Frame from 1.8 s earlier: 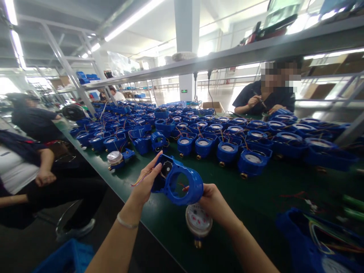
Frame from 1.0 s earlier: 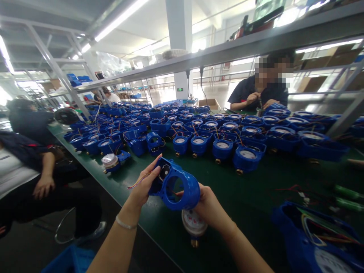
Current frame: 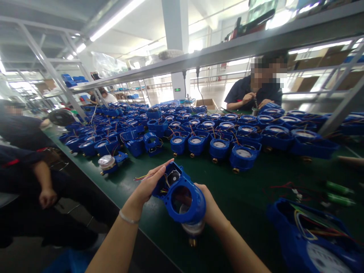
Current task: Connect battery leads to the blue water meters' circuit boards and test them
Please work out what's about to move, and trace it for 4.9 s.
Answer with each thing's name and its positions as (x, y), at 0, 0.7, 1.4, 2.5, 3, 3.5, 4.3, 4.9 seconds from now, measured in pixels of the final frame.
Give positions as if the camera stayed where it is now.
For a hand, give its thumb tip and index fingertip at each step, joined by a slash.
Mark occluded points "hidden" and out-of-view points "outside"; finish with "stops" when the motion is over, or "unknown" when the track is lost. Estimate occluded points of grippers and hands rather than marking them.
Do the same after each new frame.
blue plastic meter housing with wires: (180, 195) (189, 200) (192, 203) stops
water meter body with white dial: (193, 226) (193, 226) (193, 226) (205, 210) (206, 213) (204, 214) (207, 213) (207, 214)
left hand: (167, 166)/(172, 160) (191, 172)/(190, 177) (199, 177)/(198, 181) (186, 179)/(191, 186) (184, 180)/(191, 186) (182, 184)/(180, 180) (186, 188)/(186, 194) (192, 179)/(184, 172)
right hand: (176, 196)/(178, 196) (201, 189)/(204, 179) (203, 200)/(208, 181) (204, 186)/(203, 180) (206, 183)/(203, 180) (207, 184)/(203, 181) (201, 195)/(206, 180) (200, 196)/(206, 179)

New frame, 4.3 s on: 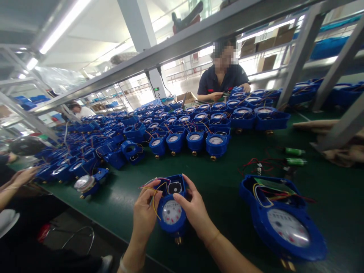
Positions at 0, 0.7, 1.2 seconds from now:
left hand: (161, 190)/(162, 196) (165, 179)/(160, 173) (136, 163)/(137, 162)

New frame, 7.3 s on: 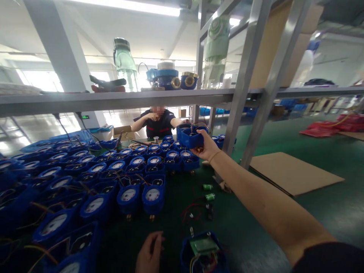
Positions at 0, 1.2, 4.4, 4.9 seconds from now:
blue water meter with circuit board: (191, 136) outside (285, 242) (285, 242)
left hand: (161, 232)/(162, 233) outside unknown
right hand: (197, 131)/(197, 137) outside outside/(353, 256) (246, 246)/(240, 258)

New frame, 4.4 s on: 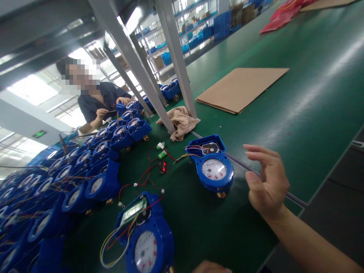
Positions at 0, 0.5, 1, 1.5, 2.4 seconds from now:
right hand: (247, 170)/(247, 154) (168, 190)/(166, 201) (142, 180)/(147, 186) (108, 190)/(116, 201) (131, 206)/(147, 185)

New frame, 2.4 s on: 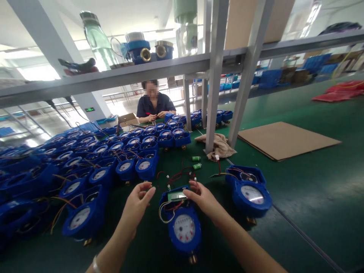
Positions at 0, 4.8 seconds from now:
right hand: (184, 190)/(189, 183) (276, 185)/(270, 179)

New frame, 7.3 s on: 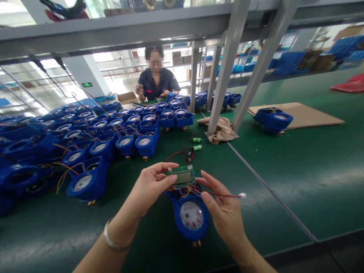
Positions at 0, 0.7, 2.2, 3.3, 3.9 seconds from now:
green circuit board with LCD: (181, 177) (182, 181) (181, 178) (183, 184) (183, 184)
left hand: (179, 175)/(178, 166) (176, 177)/(169, 163) (175, 178)/(172, 176) (183, 182)/(180, 174) (175, 177)/(175, 171)
right hand: (202, 192)/(201, 173) (196, 190)/(193, 182) (195, 188)/(191, 180) (219, 181)/(215, 178) (194, 163)/(191, 164)

